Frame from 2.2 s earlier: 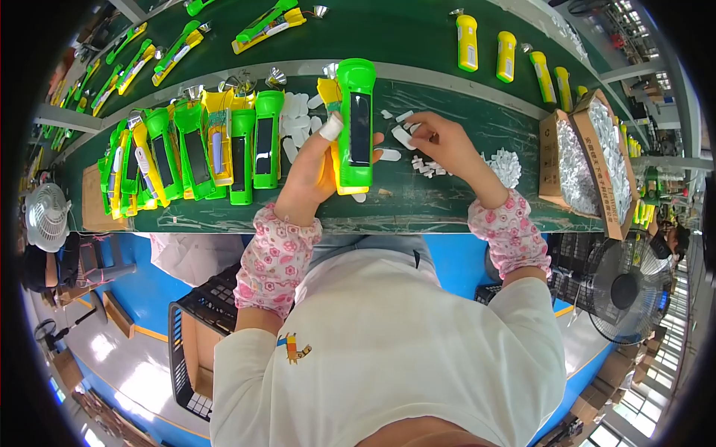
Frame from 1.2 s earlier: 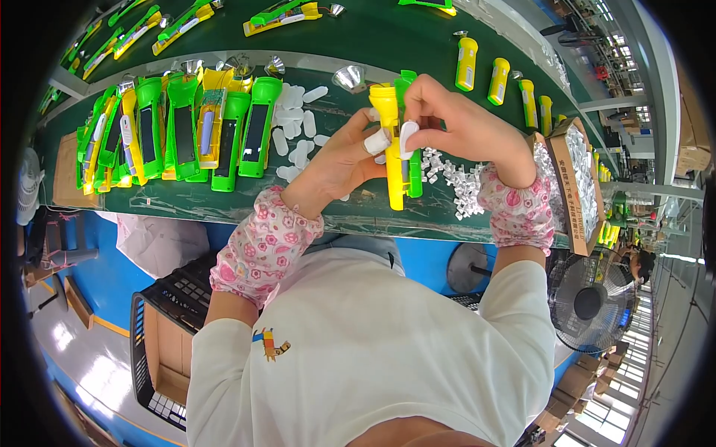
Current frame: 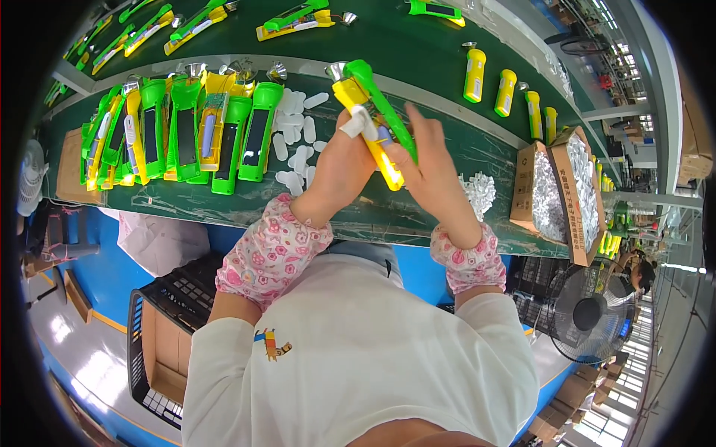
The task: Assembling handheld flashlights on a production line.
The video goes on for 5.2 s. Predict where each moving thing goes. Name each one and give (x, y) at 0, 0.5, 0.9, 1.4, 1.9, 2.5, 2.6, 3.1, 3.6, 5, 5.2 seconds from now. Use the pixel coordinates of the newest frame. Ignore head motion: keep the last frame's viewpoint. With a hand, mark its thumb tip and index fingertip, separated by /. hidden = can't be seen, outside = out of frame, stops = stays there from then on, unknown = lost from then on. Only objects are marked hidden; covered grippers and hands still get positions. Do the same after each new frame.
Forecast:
green and yellow flashlight: (373, 123) (353, 123) (346, 119) (346, 132) (364, 113) (383, 137) (383, 141) (391, 142) (409, 134) hidden (445, 50)
green and yellow flashlight: (436, 11) (436, 11) (436, 11) (436, 11) (436, 11) (436, 11) (436, 11) (436, 11) (436, 11) (422, 33) (366, 41)
left hand: (357, 112)/(374, 101) (346, 107)/(356, 100) (349, 105)/(358, 100) (316, 109)/(338, 117) (327, 101)/(350, 103) (371, 125)/(381, 115) (374, 129)/(382, 117) (388, 157)/(382, 127) (396, 154)/(391, 122) (409, 23)/(423, 29) (352, 22)/(369, 22)
right hand: (390, 147)/(415, 105) (395, 141)/(388, 115) (368, 156)/(371, 117) (380, 180)/(381, 148) (413, 151)/(418, 142) (431, 153)/(431, 147) (429, 148)/(429, 142) (400, 146)/(404, 134) (409, 141)/(433, 110) (420, 54)/(452, 43) (398, 95)/(412, 72)

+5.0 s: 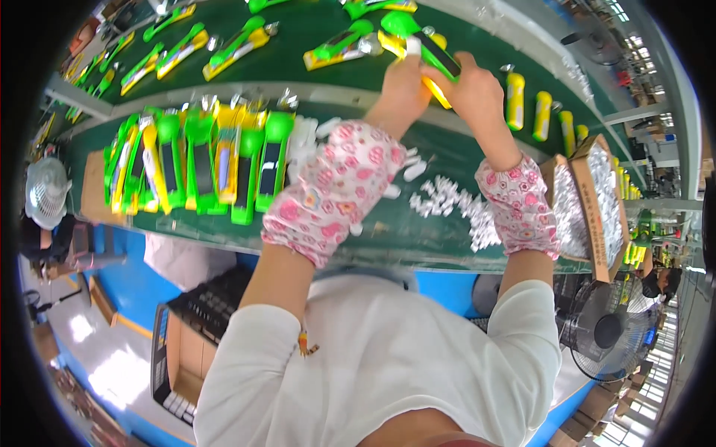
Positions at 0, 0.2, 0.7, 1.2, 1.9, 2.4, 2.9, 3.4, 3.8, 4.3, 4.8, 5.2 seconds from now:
green and yellow flashlight: (423, 54) (364, 71) (327, 145) (370, 164) (342, 152) (350, 149) (343, 158) (385, 179) (383, 180) (395, 179) (486, 89) (514, 108)
green and yellow flashlight: (339, 45) (339, 45) (339, 45) (339, 45) (339, 45) (339, 45) (339, 45) (339, 45) (339, 45) (339, 45) (339, 45) (419, 56)
white oval plastic cover: hidden (385, 193) (400, 170) (371, 162) hidden hidden hidden hidden hidden hidden hidden hidden
left hand: (410, 44)/(426, 48) (350, 50)/(367, 48) (294, 119)/(336, 104) (365, 163)/(372, 128) (338, 131)/(346, 118) (339, 125)/(354, 121) (318, 131)/(348, 139) (374, 158)/(386, 141) (389, 179)/(381, 145) (388, 158)/(397, 145) (414, 72)/(403, 53) (394, 79)/(376, 56)
right hand: (424, 76)/(458, 60) (403, 125)/(416, 98) (407, 168)/(400, 160) (383, 170)/(379, 149) (395, 165)/(386, 136) (378, 187)/(368, 150) (433, 183)/(438, 172) (413, 171)/(413, 163) (400, 173)/(402, 163) (391, 178)/(407, 133) (466, 110)/(479, 94) (448, 92)/(454, 90)

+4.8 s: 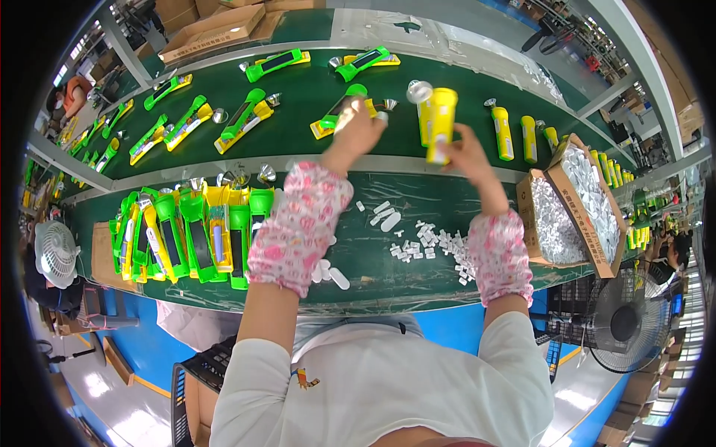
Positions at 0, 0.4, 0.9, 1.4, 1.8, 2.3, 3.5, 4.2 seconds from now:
green and yellow flashlight: (441, 126) (471, 147) stops
green and yellow flashlight: (341, 112) (362, 116) (335, 177) (335, 220) (363, 220) (369, 236) (332, 211) (301, 220)
white oval plastic cover: (390, 221) (390, 221) (390, 217) (393, 215) (377, 196) (384, 218) hidden hidden
left hand: (376, 124)/(364, 106) (362, 132)/(343, 113) (334, 169)/(338, 173) (319, 205)/(347, 202) (337, 201)/(369, 187) (360, 224)/(380, 195) (324, 190)/(339, 183) (290, 192)/(303, 192)
right hand: (432, 149)/(444, 129) (413, 135)/(420, 130) (394, 225)/(388, 217) (396, 214)/(390, 207) (378, 200)/(370, 187) (379, 237)/(369, 200) (360, 235)/(353, 200) (414, 221)/(409, 211)

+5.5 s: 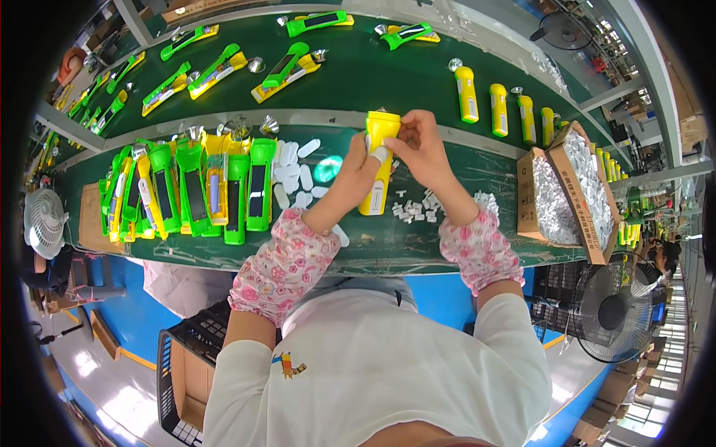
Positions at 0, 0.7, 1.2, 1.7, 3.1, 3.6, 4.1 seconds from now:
green and yellow flashlight: (378, 162) (377, 78) (386, 80) (400, 83) stops
green and yellow flashlight: (408, 35) (407, 35) (375, 74) (332, 116) (344, 164) (334, 170) (315, 186)
left hand: (381, 149)/(380, 140) (376, 71)/(366, 72) (364, 76)/(393, 71) (311, 90)/(333, 83) (330, 148)/(338, 137) (332, 152)/(342, 143) (303, 151)/(325, 158)
right hand: (387, 139)/(402, 118) (427, 53)/(423, 35) (381, 95)/(405, 73) (341, 239)/(348, 221) (383, 183)/(377, 157) (363, 201)/(358, 162) (386, 218)/(380, 193)

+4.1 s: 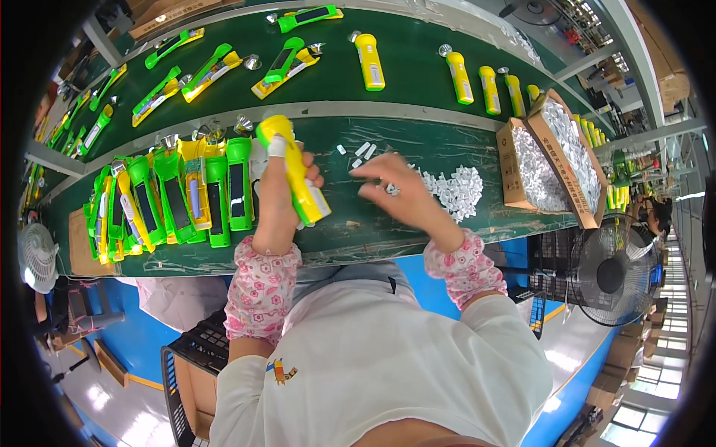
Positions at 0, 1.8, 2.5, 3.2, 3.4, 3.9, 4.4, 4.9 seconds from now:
green and yellow flashlight: (293, 170) (329, 144) (442, 71) stops
green and yellow flashlight: (284, 67) (284, 67) (316, 60) (285, 108) (282, 112) (318, 130) (312, 135) (311, 131)
white oval plastic cover: hidden hidden (305, 184) (305, 184) (315, 170) (324, 117) (324, 133) hidden
left hand: (279, 139)/(301, 144) (338, 128)/(339, 117) (312, 85)/(294, 66) (283, 101)/(294, 99) (267, 99)/(295, 99) (302, 115)/(327, 105) (310, 131)/(322, 118) (296, 121)/(307, 115)
right hand: (370, 197)/(360, 172) (356, 168)/(354, 128) (395, 74)/(403, 74) (312, 191)/(311, 174) (323, 177)/(323, 170) (336, 124)/(331, 102) (334, 143)/(327, 122) (363, 130)/(356, 111)

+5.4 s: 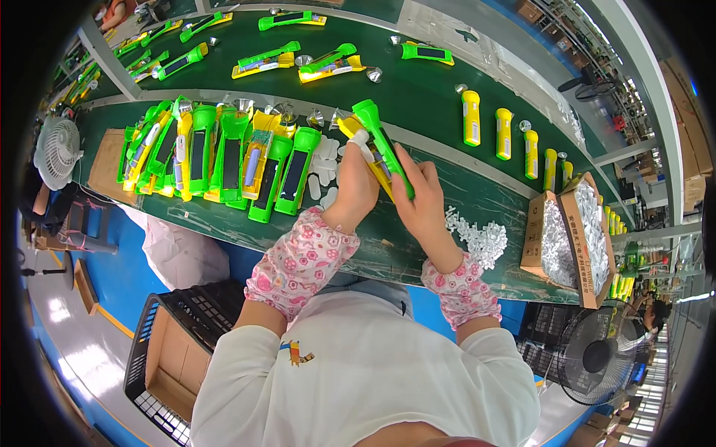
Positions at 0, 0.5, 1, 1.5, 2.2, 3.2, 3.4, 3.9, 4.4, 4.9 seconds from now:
green and yellow flashlight: (378, 149) (379, 154) (365, 157) (373, 162) (381, 169) (432, 102) (439, 110) stops
green and yellow flashlight: (426, 53) (426, 53) (426, 53) (426, 53) (426, 53) (426, 53) (426, 53) (449, 56) (403, 107) (321, 100)
left hand: (363, 134)/(372, 130) (367, 128)/(380, 130) (355, 130)/(365, 135) (360, 144)/(375, 146) (375, 153)/(387, 152) (427, 90)/(426, 93) (436, 104)/(431, 103) (423, 78)/(437, 90) (387, 90)/(408, 90) (302, 79)/(329, 74)
right hand: (397, 178)/(401, 149) (398, 195)/(393, 164) (427, 199)/(425, 184) (397, 201)/(399, 197) (422, 202)/(416, 193) (448, 73)/(457, 59) (455, 70)/(457, 49) (451, 88)/(453, 67) (423, 153)/(439, 129) (364, 155)/(361, 148)

